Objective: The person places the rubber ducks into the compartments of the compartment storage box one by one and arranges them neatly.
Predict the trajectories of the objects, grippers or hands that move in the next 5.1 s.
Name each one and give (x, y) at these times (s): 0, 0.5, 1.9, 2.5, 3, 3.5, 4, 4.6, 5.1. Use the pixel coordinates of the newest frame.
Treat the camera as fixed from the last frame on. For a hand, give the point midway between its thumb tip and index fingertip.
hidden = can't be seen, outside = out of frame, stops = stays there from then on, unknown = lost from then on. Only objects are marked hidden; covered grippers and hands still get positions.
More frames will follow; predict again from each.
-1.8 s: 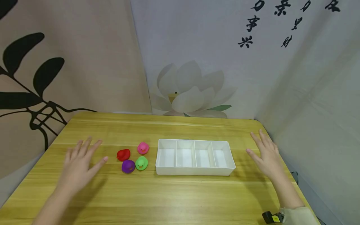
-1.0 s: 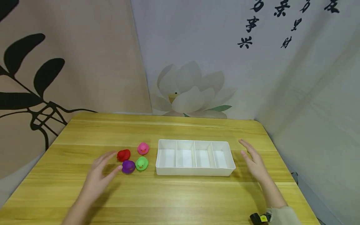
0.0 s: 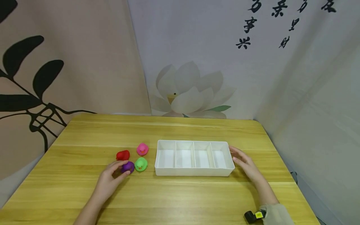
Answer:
purple rubber duck: (128, 167) (128, 167) (140, 163) (156, 159) (172, 155) (187, 153) (201, 150) (213, 151) (218, 152)
left hand: (126, 167) (126, 167) (136, 160) (154, 158) (171, 155) (185, 152) (200, 150) (213, 151) (217, 151)

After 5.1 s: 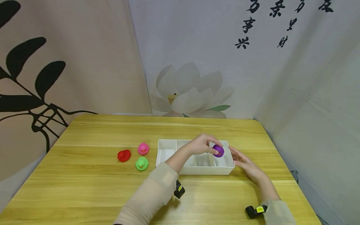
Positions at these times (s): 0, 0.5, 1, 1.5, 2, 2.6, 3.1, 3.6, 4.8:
left hand: (217, 149) (219, 153) (218, 154) (219, 156) (218, 157) (218, 152) (215, 152) (198, 158) (144, 163)

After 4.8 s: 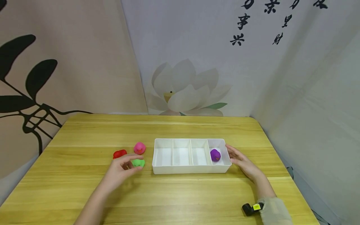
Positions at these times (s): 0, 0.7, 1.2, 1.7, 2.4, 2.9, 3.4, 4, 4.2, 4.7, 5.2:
green rubber duck: (138, 162) (138, 162) (138, 163) (138, 164) (139, 161) (145, 155) (161, 152) (181, 150) (185, 149) (195, 149) (198, 149)
left hand: (140, 163) (133, 163) (136, 164) (136, 164) (136, 161) (142, 156) (157, 153) (177, 150) (182, 149) (193, 149) (197, 149)

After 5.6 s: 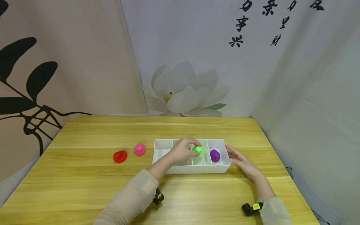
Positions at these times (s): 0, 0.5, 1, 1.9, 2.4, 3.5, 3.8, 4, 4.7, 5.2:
left hand: (197, 151) (197, 153) (198, 155) (199, 154) (195, 146) (151, 151) (136, 152) (127, 152) (115, 153) (115, 154)

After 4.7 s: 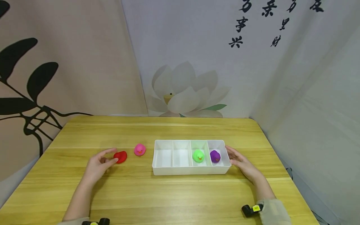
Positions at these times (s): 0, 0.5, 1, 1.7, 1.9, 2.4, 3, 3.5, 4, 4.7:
red rubber duck: (120, 157) (120, 157) (120, 157) (122, 154) (124, 153) (136, 154) (156, 151) (170, 150) (176, 148) (181, 152)
left hand: (114, 154) (114, 155) (115, 156) (118, 154) (120, 152) (134, 153) (155, 152) (168, 151) (175, 149) (180, 153)

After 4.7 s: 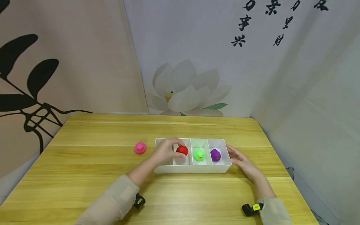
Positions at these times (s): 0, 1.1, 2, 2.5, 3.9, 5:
left hand: (182, 152) (181, 153) (181, 154) (182, 155) (144, 143) (137, 146)

